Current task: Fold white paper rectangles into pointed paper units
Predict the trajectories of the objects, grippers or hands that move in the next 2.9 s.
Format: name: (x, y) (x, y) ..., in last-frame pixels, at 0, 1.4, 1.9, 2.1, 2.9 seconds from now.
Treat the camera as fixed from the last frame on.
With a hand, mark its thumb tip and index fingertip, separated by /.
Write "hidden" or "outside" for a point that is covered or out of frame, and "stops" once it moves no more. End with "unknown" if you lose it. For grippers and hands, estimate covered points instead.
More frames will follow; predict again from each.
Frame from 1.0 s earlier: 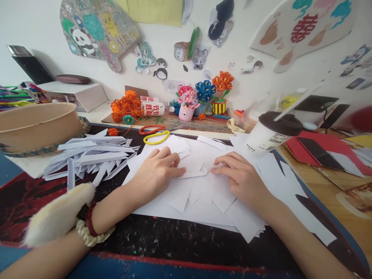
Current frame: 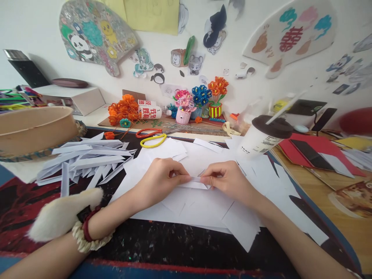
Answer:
left hand: (190, 178)/(190, 181) (179, 181)/(189, 184) (181, 190)/(183, 192) (180, 188)/(180, 191) (183, 174)/(183, 178)
right hand: (200, 179)/(203, 185) (204, 181)/(193, 186) (209, 183)/(196, 187) (204, 185)/(198, 186) (204, 174)/(205, 181)

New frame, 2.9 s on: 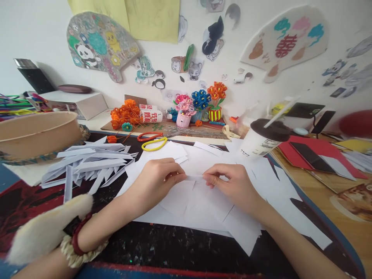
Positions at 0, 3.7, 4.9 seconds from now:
white paper rectangle: (195, 177) (201, 148) (200, 143)
right hand: (204, 176)/(205, 184) (194, 141)/(195, 140) (198, 141)/(189, 147)

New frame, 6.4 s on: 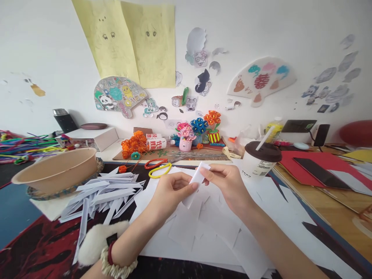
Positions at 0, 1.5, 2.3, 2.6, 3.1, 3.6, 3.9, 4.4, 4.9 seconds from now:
white paper rectangle: (196, 182) (201, 182) (195, 190) (193, 196) (207, 179) (192, 191) (192, 200) (193, 207) (192, 195)
left hand: (202, 185)/(197, 188) (200, 188)/(198, 200) (201, 182)/(192, 194) (199, 178)/(190, 197) (202, 185)/(195, 201) (197, 178)/(195, 190) (196, 178)/(189, 195) (192, 176)/(187, 193) (189, 174)/(188, 186)
right hand: (200, 168)/(201, 179) (207, 165)/(208, 173) (198, 174)/(201, 182) (196, 177)/(199, 189) (210, 164)/(213, 173) (197, 176)/(199, 184) (194, 179)/(200, 190) (194, 183)/(202, 196) (195, 177)/(202, 190)

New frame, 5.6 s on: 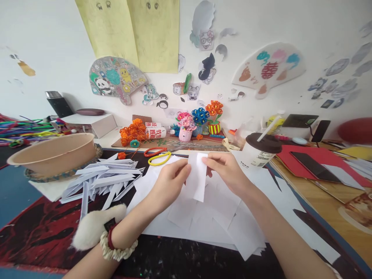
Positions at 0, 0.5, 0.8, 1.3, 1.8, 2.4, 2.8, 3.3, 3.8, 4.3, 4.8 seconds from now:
white paper rectangle: (198, 177) (188, 179) (189, 183) (195, 183) (199, 181) (196, 180) (195, 183) (199, 183) (202, 185) stops
left hand: (195, 166)/(201, 174) (190, 164)/(188, 165) (190, 166)/(187, 167) (185, 165)/(193, 161) (189, 167)/(198, 159) (190, 161)/(189, 165) (191, 161)/(188, 167) (193, 162)/(190, 167) (190, 162)/(188, 168) (187, 163)/(186, 173) (188, 164)/(187, 173)
right hand: (200, 158)/(205, 172) (196, 166)/(194, 171) (193, 166)/(192, 173) (192, 164)/(197, 177) (197, 162)/(192, 166) (189, 173)/(186, 171) (189, 171)/(186, 173) (190, 168)/(191, 178) (191, 172)/(192, 179) (190, 174)/(198, 184) (191, 172)/(196, 181)

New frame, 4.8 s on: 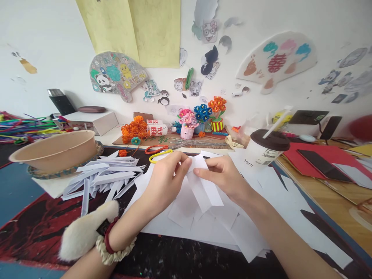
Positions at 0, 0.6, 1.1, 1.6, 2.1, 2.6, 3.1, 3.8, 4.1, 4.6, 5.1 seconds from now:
white paper rectangle: (204, 184) (203, 183) (198, 168) (204, 149) (202, 148) (200, 147) (195, 150) (193, 149) (195, 148) (196, 149) (198, 145)
left hand: (189, 162)/(188, 171) (189, 162)/(182, 176) (189, 157)/(186, 164) (190, 158)/(188, 166) (201, 169)/(197, 175) (200, 168)/(196, 165) (193, 170)/(194, 173) (193, 165)/(192, 160) (189, 161)/(187, 167) (191, 162)/(185, 174) (191, 164)/(188, 174)
right hand: (192, 170)/(198, 180) (194, 168)/(202, 179) (196, 166)/(196, 170) (194, 159)/(194, 168) (197, 160)/(199, 171) (200, 158)/(200, 170) (196, 167)/(202, 175) (196, 166)/(199, 175) (195, 164)/(195, 170) (193, 167)/(191, 170) (195, 164)/(194, 169)

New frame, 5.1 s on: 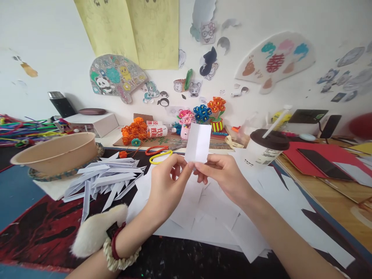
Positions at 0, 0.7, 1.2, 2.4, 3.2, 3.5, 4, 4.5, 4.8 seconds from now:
white paper rectangle: (198, 145) (199, 150) (201, 147) (200, 150) (197, 175) (194, 177) (195, 177) (197, 176) (194, 177)
left hand: (192, 164)/(188, 174) (192, 162)/(191, 174) (198, 166)/(195, 176) (190, 161)/(188, 173) (189, 162)/(188, 164) (186, 163)/(186, 165) (182, 165)/(191, 163) (188, 164)/(192, 159) (185, 161)/(191, 159)
right hand: (195, 164)/(194, 170) (197, 167)/(198, 172) (198, 164)/(199, 168) (196, 166)/(197, 170) (191, 168)/(193, 174) (192, 165)/(203, 178) (194, 163)/(206, 177) (197, 158)/(206, 176) (195, 161)/(204, 177)

